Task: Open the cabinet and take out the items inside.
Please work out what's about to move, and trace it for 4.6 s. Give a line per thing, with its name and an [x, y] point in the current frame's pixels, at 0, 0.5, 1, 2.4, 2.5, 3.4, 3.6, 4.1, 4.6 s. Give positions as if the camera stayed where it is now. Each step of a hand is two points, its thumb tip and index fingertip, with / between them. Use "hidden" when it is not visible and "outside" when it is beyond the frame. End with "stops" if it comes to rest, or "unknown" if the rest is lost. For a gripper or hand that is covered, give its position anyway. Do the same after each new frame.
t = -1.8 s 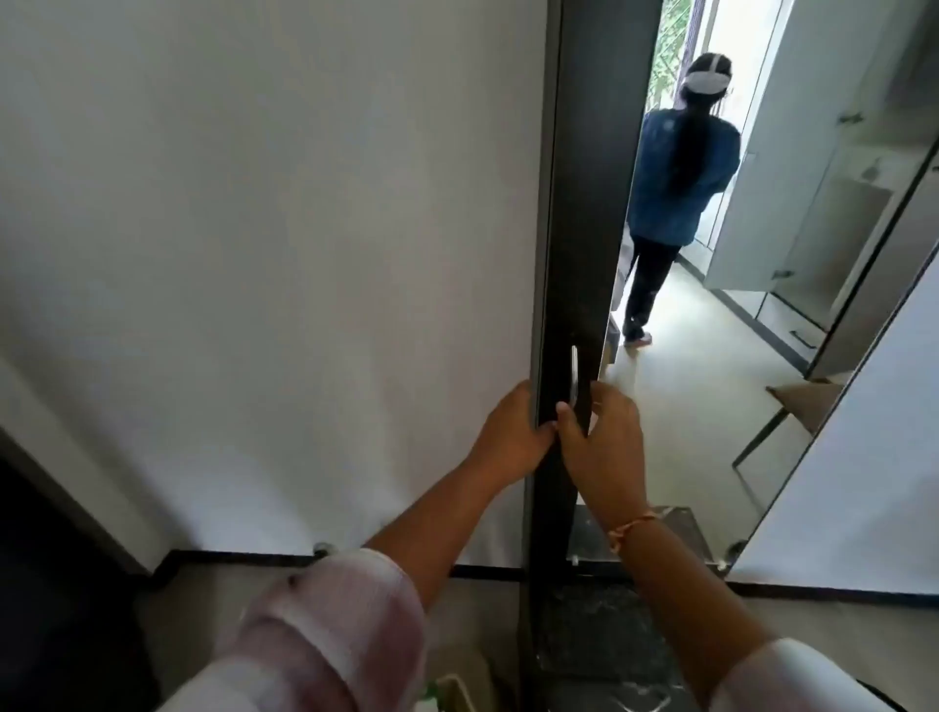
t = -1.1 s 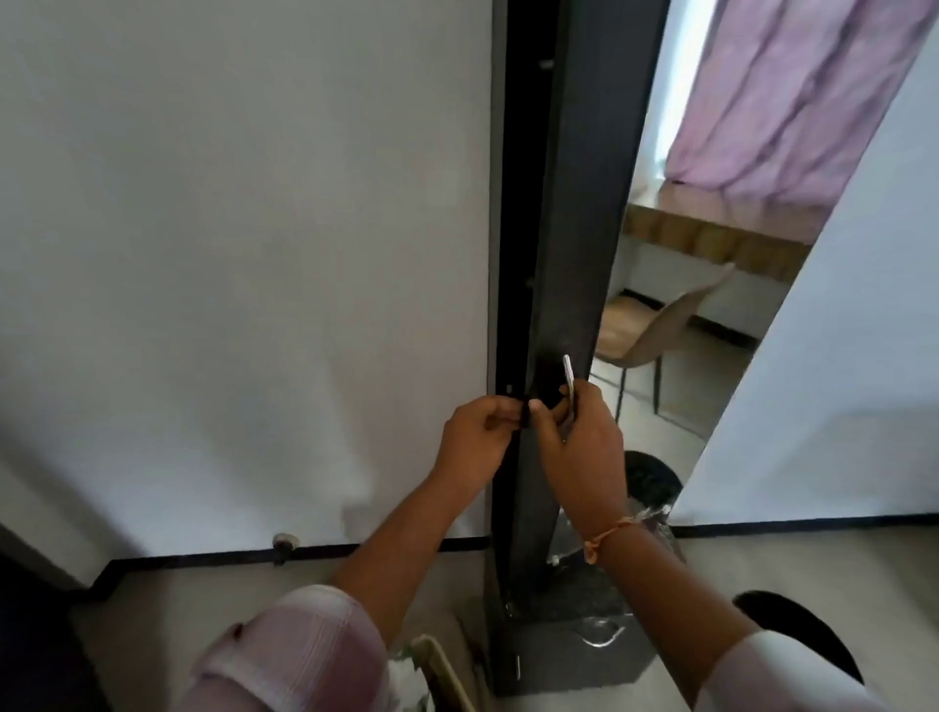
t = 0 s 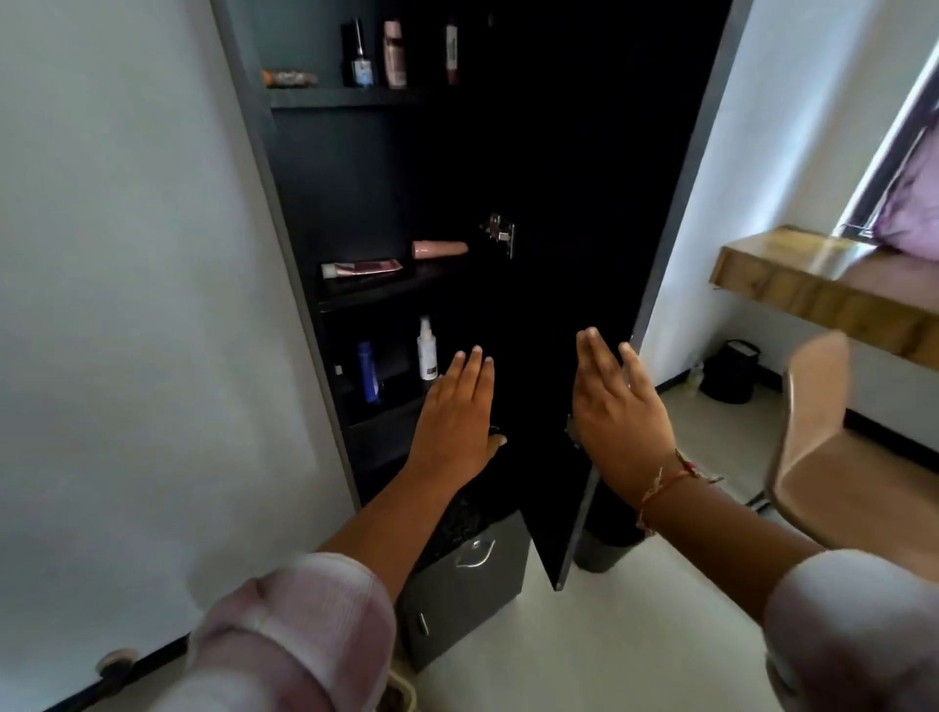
pink tube with white cap: [361, 269] [361, 269] [361, 269] [386, 259] [390, 256] [413, 334] [416, 429] [393, 530] [386, 536]
curvy peach-pink bottle: [439, 250] [439, 250] [439, 250] [435, 246] [435, 242] [458, 287] [454, 371] [440, 503] [416, 508]
left hand: [505, 435]/[487, 355] [577, 415]/[545, 344] [562, 414]/[523, 346] [383, 267]/[364, 266] [388, 263]/[367, 261] [397, 342]/[406, 343] [412, 439]/[419, 436] [392, 535]/[383, 526] [381, 535]/[373, 531]
right hand: [586, 406]/[574, 347] [630, 389]/[637, 329] [594, 394]/[600, 333] [439, 261]/[441, 249] [437, 258]/[440, 247] [449, 302]/[450, 299] [447, 372]/[452, 384] [447, 507]/[451, 515] [421, 508]/[426, 513]

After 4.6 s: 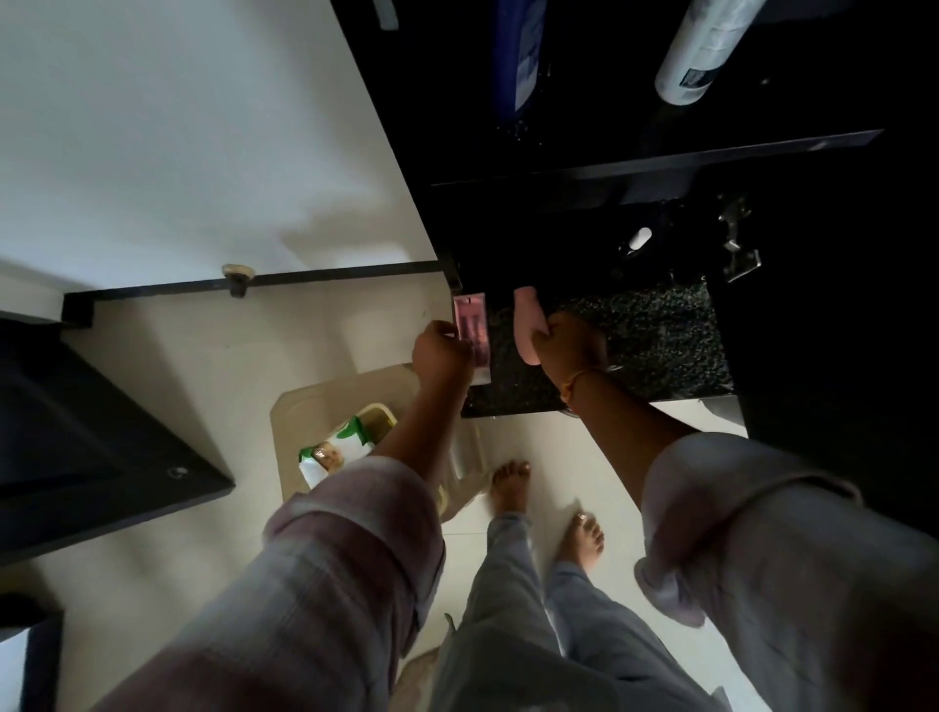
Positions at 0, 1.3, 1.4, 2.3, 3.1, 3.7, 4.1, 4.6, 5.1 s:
pink tube with white cap: [472, 338] [484, 367] stops
orange lip balm stick: hidden hidden hidden hidden hidden [509, 399] [493, 339] [506, 315] [509, 312]
blue nail polish with black cap: hidden hidden hidden hidden hidden [630, 371] [587, 335] [561, 313] [562, 316]

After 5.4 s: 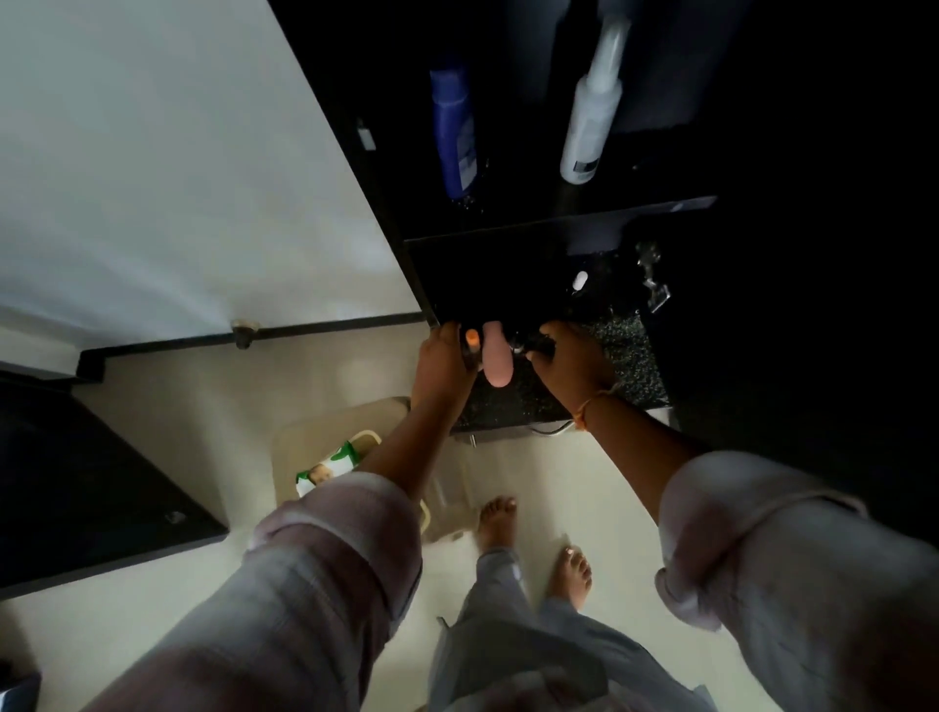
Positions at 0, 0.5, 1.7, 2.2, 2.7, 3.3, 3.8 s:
left hand: [480, 357]/[464, 327] [520, 333]/[492, 270] unknown
right hand: [531, 353]/[543, 330] [567, 325]/[587, 284] unknown

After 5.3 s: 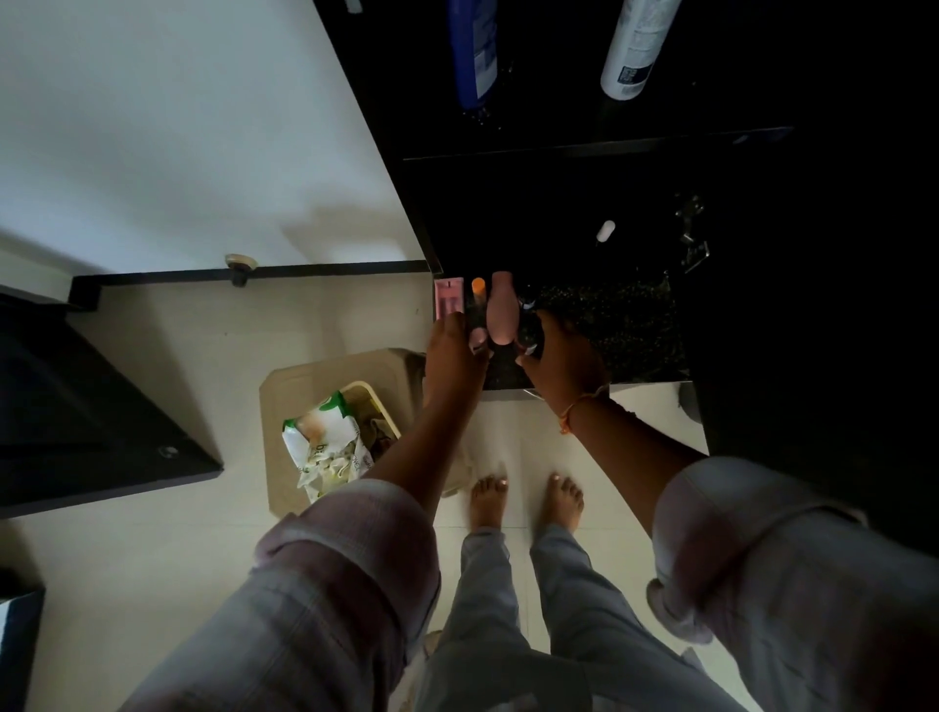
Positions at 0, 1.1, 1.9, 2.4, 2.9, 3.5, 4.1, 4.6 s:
blue lotion bottle: [474, 48] [474, 48] [474, 48] [484, 33] [496, 14] [489, 167] [494, 395] [477, 377]
white spray bottle: [638, 44] [638, 44] [638, 44] [645, 8] [641, 31] [610, 195] [587, 309] [567, 305]

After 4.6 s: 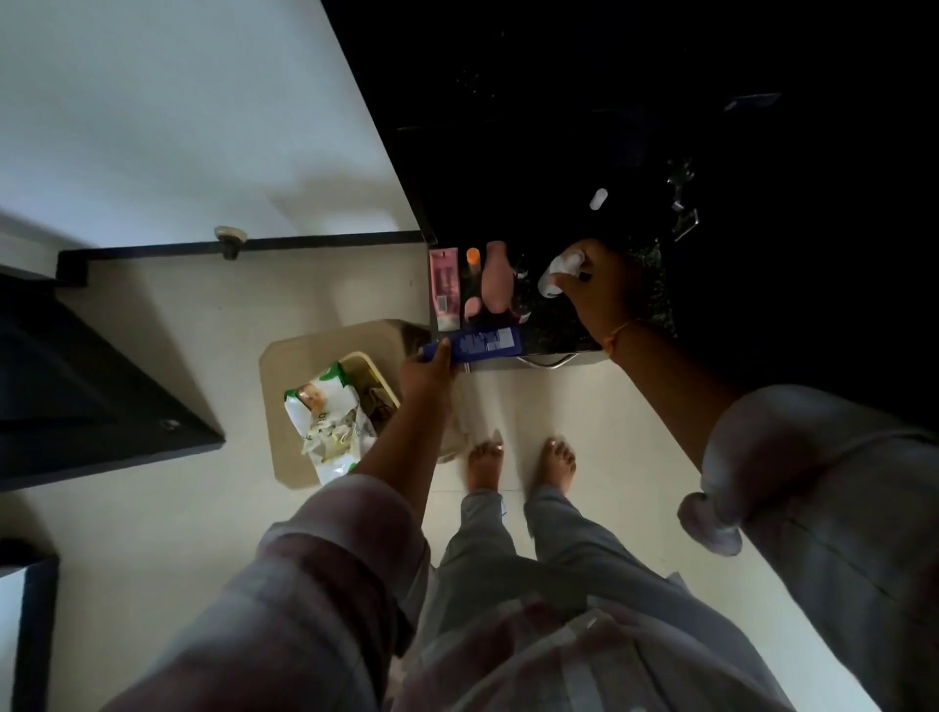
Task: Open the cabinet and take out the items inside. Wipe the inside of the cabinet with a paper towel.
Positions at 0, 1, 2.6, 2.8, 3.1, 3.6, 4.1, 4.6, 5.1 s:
white spray bottle: [560, 273] [553, 271] [546, 260] stops
small dark bottle with white cap: [597, 203] [597, 203] hidden hidden [596, 295] [546, 299] stops
left hand: [449, 345]/[450, 352] [488, 345]/[433, 328] unknown

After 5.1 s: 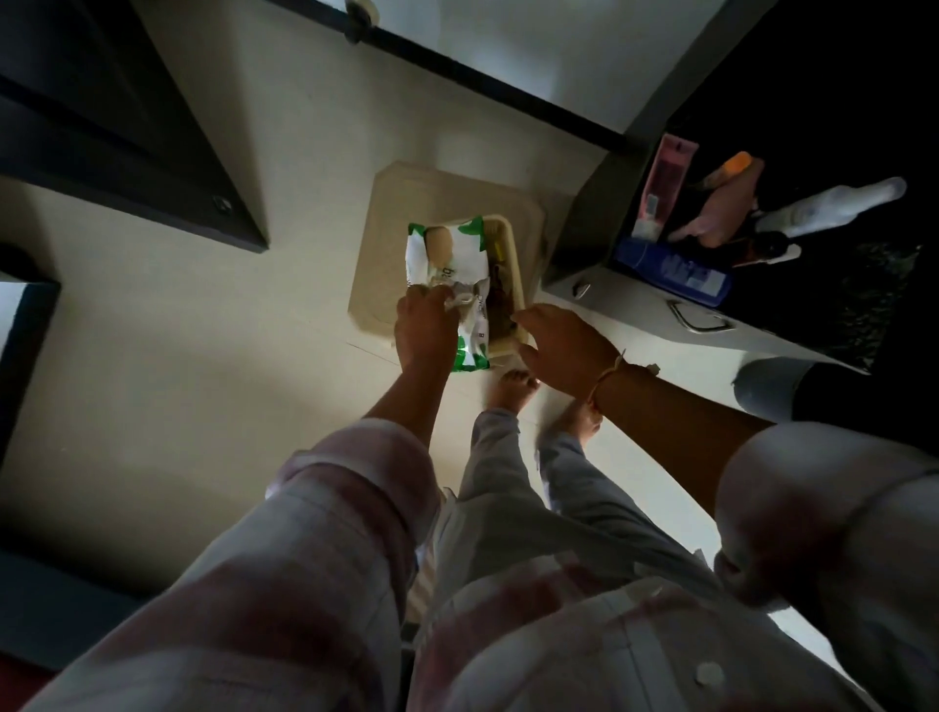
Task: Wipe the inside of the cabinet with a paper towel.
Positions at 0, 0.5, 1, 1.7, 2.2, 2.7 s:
white paper wipe: [458, 298] [454, 283] [448, 287] [433, 279] [460, 277] [579, 291]
left hand: [450, 305]/[448, 293] [448, 289]/[443, 288] [416, 273]/[422, 282] [406, 273]/[411, 274] [435, 262]/[443, 270] [577, 290]/[570, 292]
right hand: [521, 339]/[516, 309] [528, 335]/[525, 306] [525, 339]/[527, 308] [511, 330]/[513, 303] [469, 280]/[468, 261] [584, 290]/[589, 303]

